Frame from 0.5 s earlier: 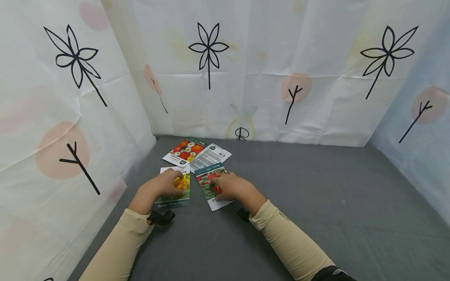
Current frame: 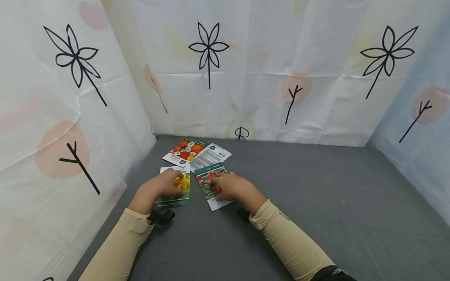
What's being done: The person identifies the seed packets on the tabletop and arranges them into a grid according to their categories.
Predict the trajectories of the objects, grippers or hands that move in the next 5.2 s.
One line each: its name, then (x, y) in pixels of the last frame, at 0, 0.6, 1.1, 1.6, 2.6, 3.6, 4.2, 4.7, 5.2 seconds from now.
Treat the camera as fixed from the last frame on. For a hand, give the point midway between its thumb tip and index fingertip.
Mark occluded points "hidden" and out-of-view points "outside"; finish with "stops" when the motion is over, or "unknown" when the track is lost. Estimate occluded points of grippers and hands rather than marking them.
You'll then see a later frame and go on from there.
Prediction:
teal seed packet with red fruit picture: (214, 187) (214, 187) (214, 187) (214, 187) (214, 187) (214, 187) (216, 186) (220, 186) (229, 186)
right hand: (210, 192) (211, 193) (211, 192) (211, 192) (211, 192) (211, 192) (212, 192) (216, 191) (224, 190)

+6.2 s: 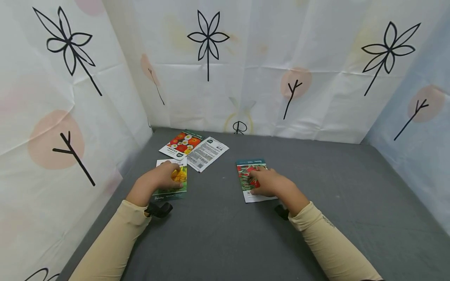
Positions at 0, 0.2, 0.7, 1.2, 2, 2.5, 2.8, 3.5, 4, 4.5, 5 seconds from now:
teal seed packet with red fruit picture: (255, 180) (263, 181) (276, 182) (282, 184) (282, 183) (282, 184) (283, 184) (282, 188) (281, 190) (279, 191) (278, 194)
yellow sunflower seed packet: (171, 179) (171, 179) (171, 179) (174, 180) (194, 184) (204, 185) (214, 186) (229, 186) (233, 186) stops
left hand: (180, 180) (180, 181) (180, 180) (184, 183) (202, 190) (213, 192) (223, 191) (238, 191) (243, 192) stops
right hand: (249, 185) (255, 185) (269, 187) (274, 187) (274, 186) (274, 186) (274, 187) (272, 190) (270, 192) (269, 193) (267, 196)

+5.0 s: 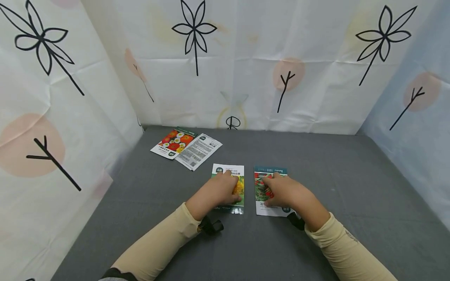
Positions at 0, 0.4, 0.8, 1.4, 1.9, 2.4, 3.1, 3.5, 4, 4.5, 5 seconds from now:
left hand: (238, 192) (238, 193) (238, 192) (238, 191) (236, 189) (234, 193) (233, 192) (220, 168) (201, 153) (200, 156) (204, 153)
right hand: (262, 194) (262, 194) (263, 195) (265, 197) (266, 193) (259, 179) (262, 196) stops

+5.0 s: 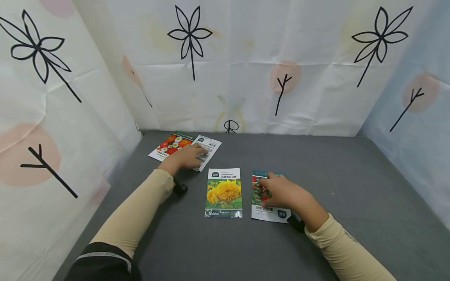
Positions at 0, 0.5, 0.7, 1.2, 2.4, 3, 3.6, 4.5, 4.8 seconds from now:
white seed packet with printed text: (201, 153) (208, 148) (210, 147) (217, 147) (244, 149) (252, 151) (261, 152) stops
left hand: (202, 157) (210, 152) (213, 151) (222, 149) (250, 154) (253, 156) (262, 158) (251, 151) (229, 148)

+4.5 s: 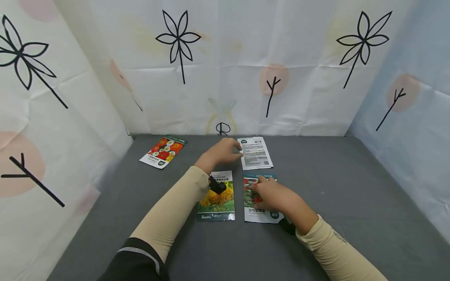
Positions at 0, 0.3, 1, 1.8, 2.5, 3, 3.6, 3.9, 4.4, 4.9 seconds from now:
seed packet with red, orange and white flowers: (163, 151) (163, 151) (164, 151) (165, 152) (168, 152) (173, 151) (183, 150) (188, 149) (198, 149) (206, 150)
left hand: (242, 153) (220, 150) (169, 156) (166, 158) (171, 158) (177, 157) (188, 156) (193, 156) (204, 155) (213, 156)

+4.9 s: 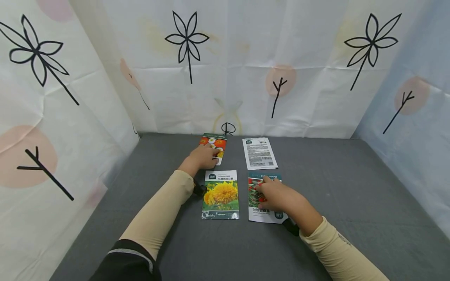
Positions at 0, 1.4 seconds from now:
seed packet with red, orange and white flowers: (212, 149) (221, 151)

